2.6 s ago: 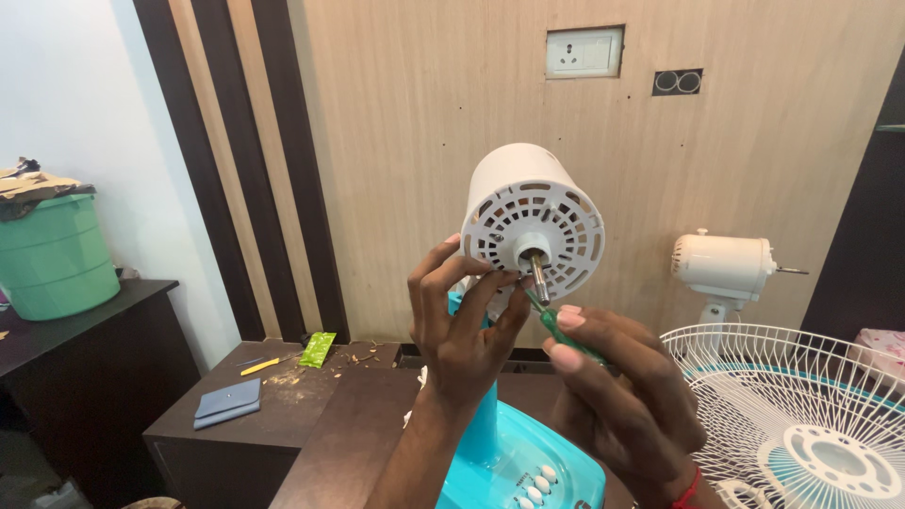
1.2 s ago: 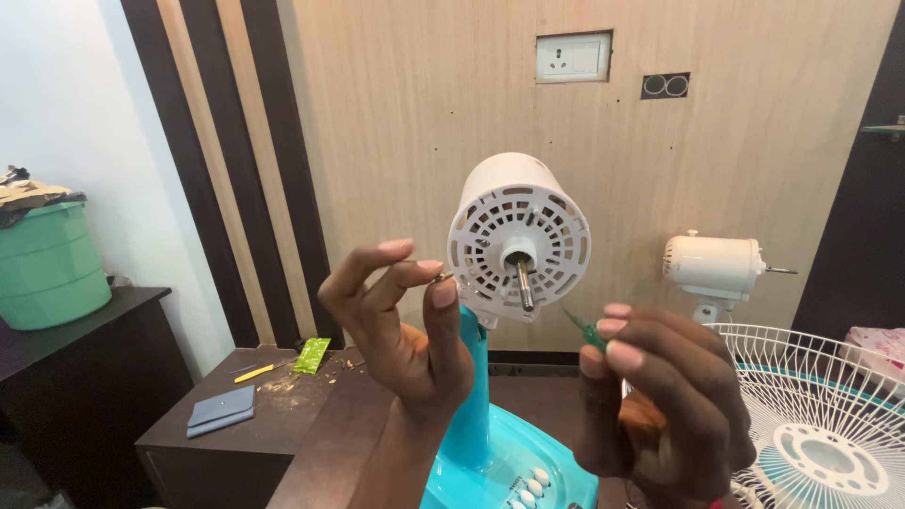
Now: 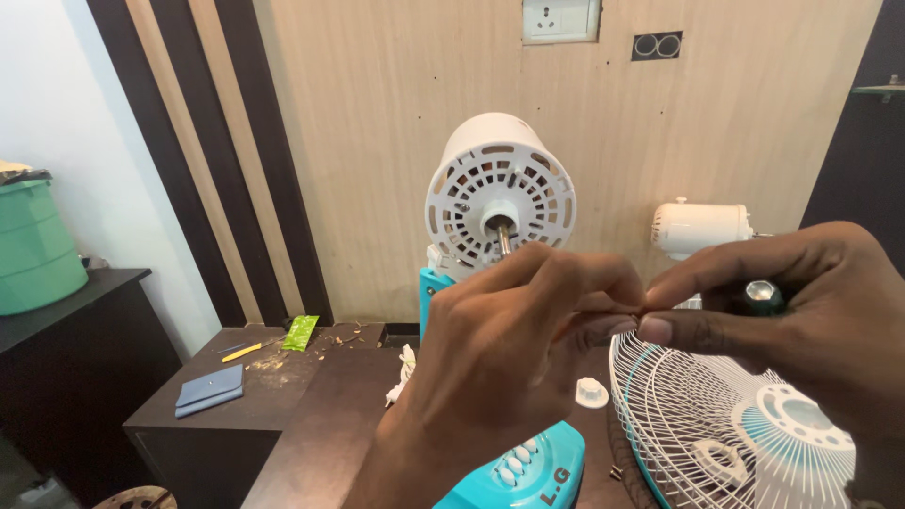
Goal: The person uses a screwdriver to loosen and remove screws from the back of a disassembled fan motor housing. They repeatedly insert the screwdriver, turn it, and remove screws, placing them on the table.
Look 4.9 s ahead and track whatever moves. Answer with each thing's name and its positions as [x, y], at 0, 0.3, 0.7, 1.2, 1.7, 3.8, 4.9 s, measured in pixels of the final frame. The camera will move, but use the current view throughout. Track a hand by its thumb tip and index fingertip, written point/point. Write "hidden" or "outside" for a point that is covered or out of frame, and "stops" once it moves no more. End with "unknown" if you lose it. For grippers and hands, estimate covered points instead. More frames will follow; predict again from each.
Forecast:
green-handled screwdriver: [756, 297] [764, 304] [724, 316] [802, 314] [705, 386] [596, 458] [663, 451]
small metal screw: [638, 315] [649, 343] hidden hidden hidden hidden [610, 476]
left hand: [635, 324]/[624, 281] [646, 345]/[600, 298] [601, 262]/[547, 247] [556, 231]/[520, 240] [564, 295]/[539, 302] outside [613, 456]/[595, 414]
right hand: [666, 320]/[673, 308] [672, 345]/[663, 310] [673, 339]/[659, 316] [687, 305]/[705, 298] [626, 382]/[642, 367] [576, 464]/[571, 444] [623, 456]/[619, 444]

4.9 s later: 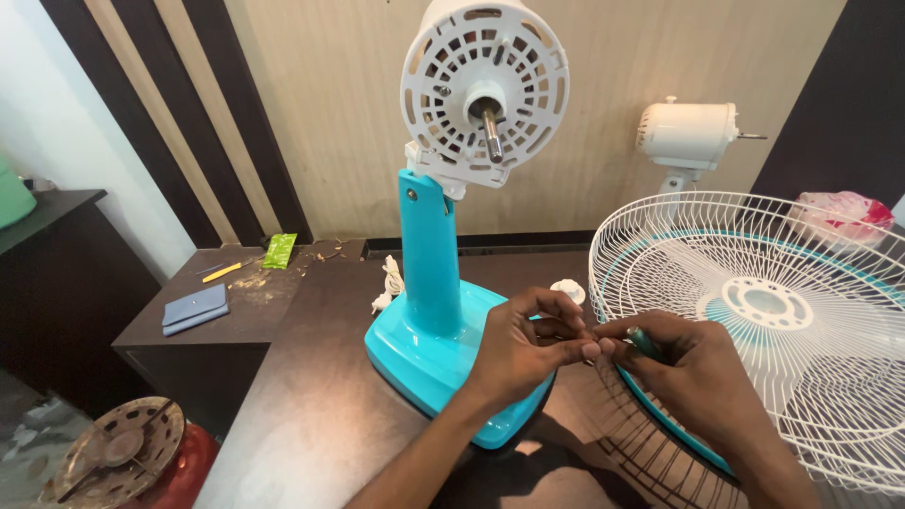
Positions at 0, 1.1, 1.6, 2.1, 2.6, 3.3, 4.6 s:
green-handled screwdriver: [642, 342] [621, 349] [603, 363] [591, 370] [746, 260] [620, 188] [556, 167]
small metal screw: [591, 361] hidden hidden hidden [600, 378] [600, 378] hidden
left hand: [594, 348]/[577, 311] [539, 317]/[530, 305] [536, 316]/[529, 305] [535, 318]/[530, 309] [538, 315]/[532, 306] [474, 283]/[458, 267] [398, 127]/[414, 93]
right hand: [604, 349]/[600, 340] [610, 369]/[614, 362] [612, 377]/[611, 374] [599, 382]/[605, 374] [691, 269]/[685, 256] [662, 111]/[602, 165] [544, 170]/[562, 133]

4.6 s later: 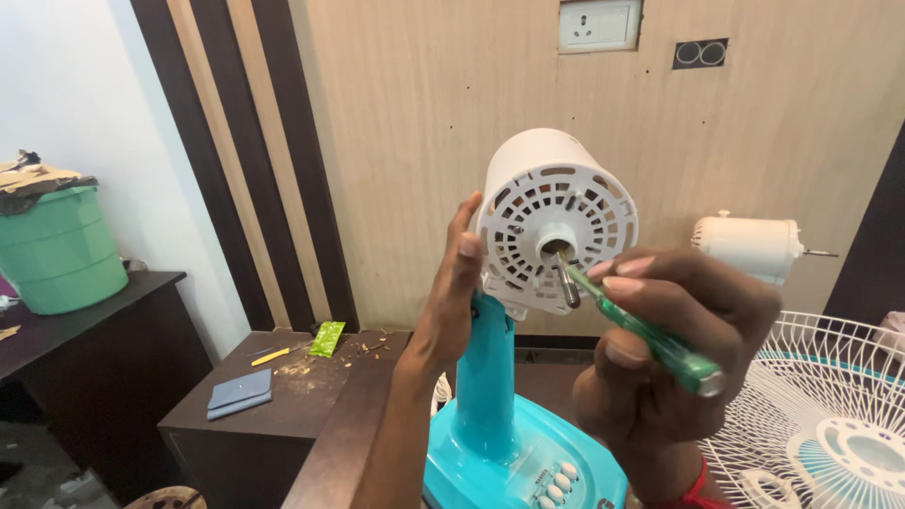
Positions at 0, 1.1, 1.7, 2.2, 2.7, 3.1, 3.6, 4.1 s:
green-handled screwdriver: [636, 325] [578, 297] [614, 292] [604, 309] [594, 302] [591, 301] [571, 284] [572, 276]
turquoise table fan with white motor housing: [488, 346] [487, 351] [486, 352] [487, 358] [488, 365] [491, 370] stops
left hand: [464, 246]/[473, 198] [448, 232]/[500, 192] [468, 238]/[462, 205] [478, 244]/[462, 198] [512, 254]/[464, 194] [519, 250]/[472, 191] [524, 248]/[472, 192] [524, 245]/[474, 191]
right hand: [627, 334]/[639, 286] [556, 298]/[605, 289] [588, 289]/[633, 292] [585, 312]/[644, 309] [573, 304]/[639, 299] [565, 313]/[638, 304] [554, 316]/[592, 302] [588, 300]/[600, 285]

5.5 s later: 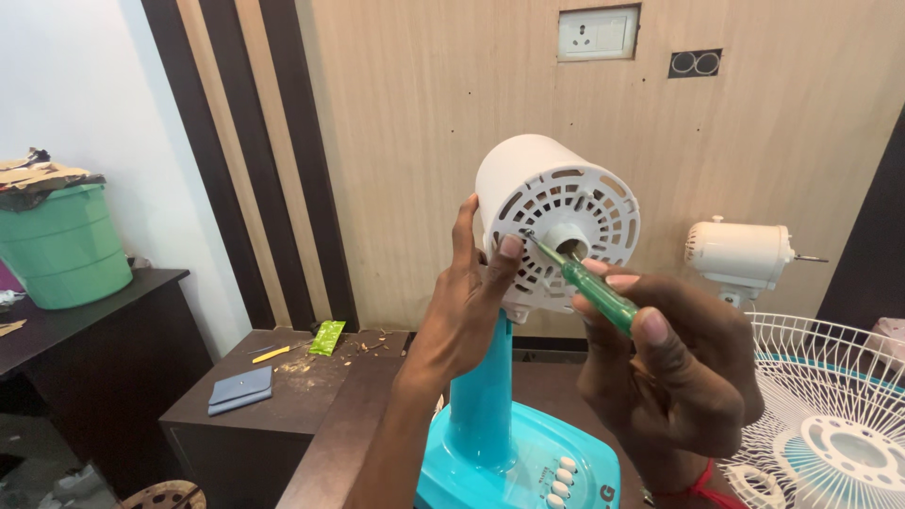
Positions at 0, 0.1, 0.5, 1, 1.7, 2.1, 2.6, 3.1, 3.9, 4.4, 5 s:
right hand: [587, 297]/[646, 297] [600, 299]/[648, 299] [575, 311]/[647, 312] [573, 305]/[624, 312] [576, 304]/[624, 300] [563, 312]/[623, 316] [572, 305]/[643, 314] [577, 312]/[640, 318] [569, 314]/[638, 322] [588, 309]/[657, 314] [589, 308]/[642, 306]

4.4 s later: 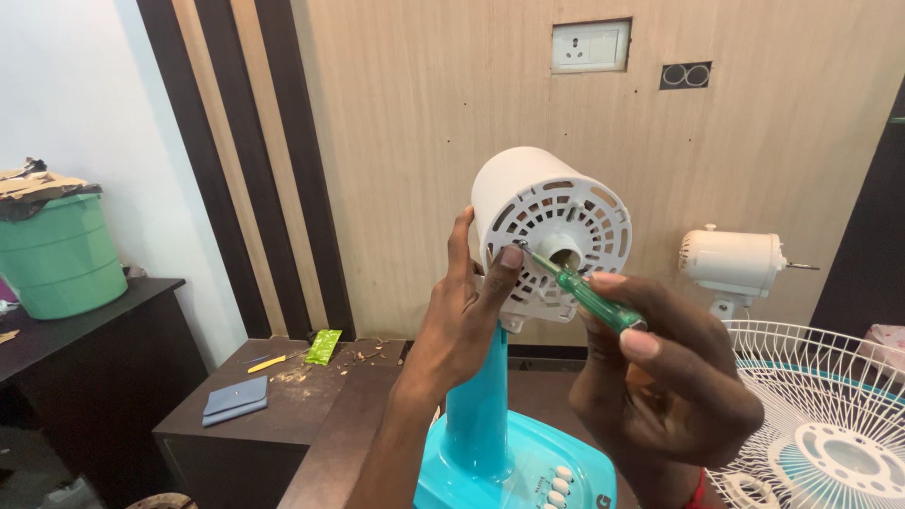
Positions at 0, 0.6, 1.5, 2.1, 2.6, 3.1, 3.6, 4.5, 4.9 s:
green-handled screwdriver: [583, 293] [581, 288] [585, 288] [587, 286] [585, 287] [566, 295] [569, 290] stops
turquoise table fan with white motor housing: [489, 373] [489, 371] [489, 370] [488, 371] [489, 371] [488, 372] [493, 381] [493, 395] [494, 395]
left hand: [514, 253]/[468, 208] [518, 250]/[465, 207] [517, 250]/[466, 206] [515, 250]/[463, 208] [515, 251]/[463, 209] [514, 256]/[469, 210] [535, 263]/[460, 204] [528, 265]/[518, 235] [532, 263]/[516, 237]
right hand: [582, 315]/[649, 320] [583, 314]/[634, 312] [588, 311]/[635, 313] [594, 307]/[644, 309] [581, 310]/[638, 312] [557, 320]/[618, 326] [569, 311]/[613, 313] [558, 308]/[593, 305] [562, 314]/[614, 313]

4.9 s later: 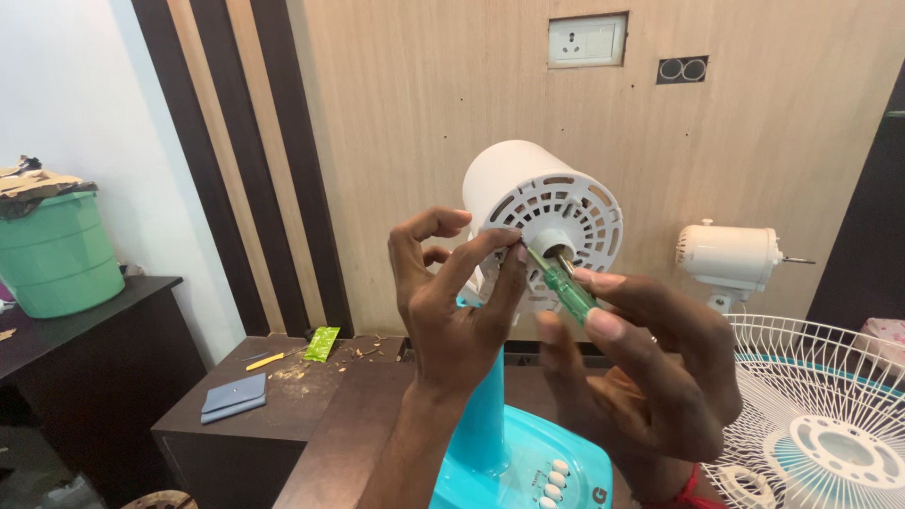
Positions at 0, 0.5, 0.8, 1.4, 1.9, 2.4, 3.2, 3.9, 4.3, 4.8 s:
green-handled screwdriver: [563, 284] [566, 283] [569, 281] [571, 284] [561, 285] [559, 285] [570, 281] [574, 283] [565, 276] [584, 291]
right hand: [556, 310]/[607, 309] [577, 304]/[607, 303] [569, 302]/[619, 296] [569, 294]/[624, 293] [553, 302]/[591, 306] [554, 306]/[590, 307] [585, 298]/[620, 288] [581, 303]/[623, 293] [569, 297]/[606, 297] [580, 309]/[639, 311]

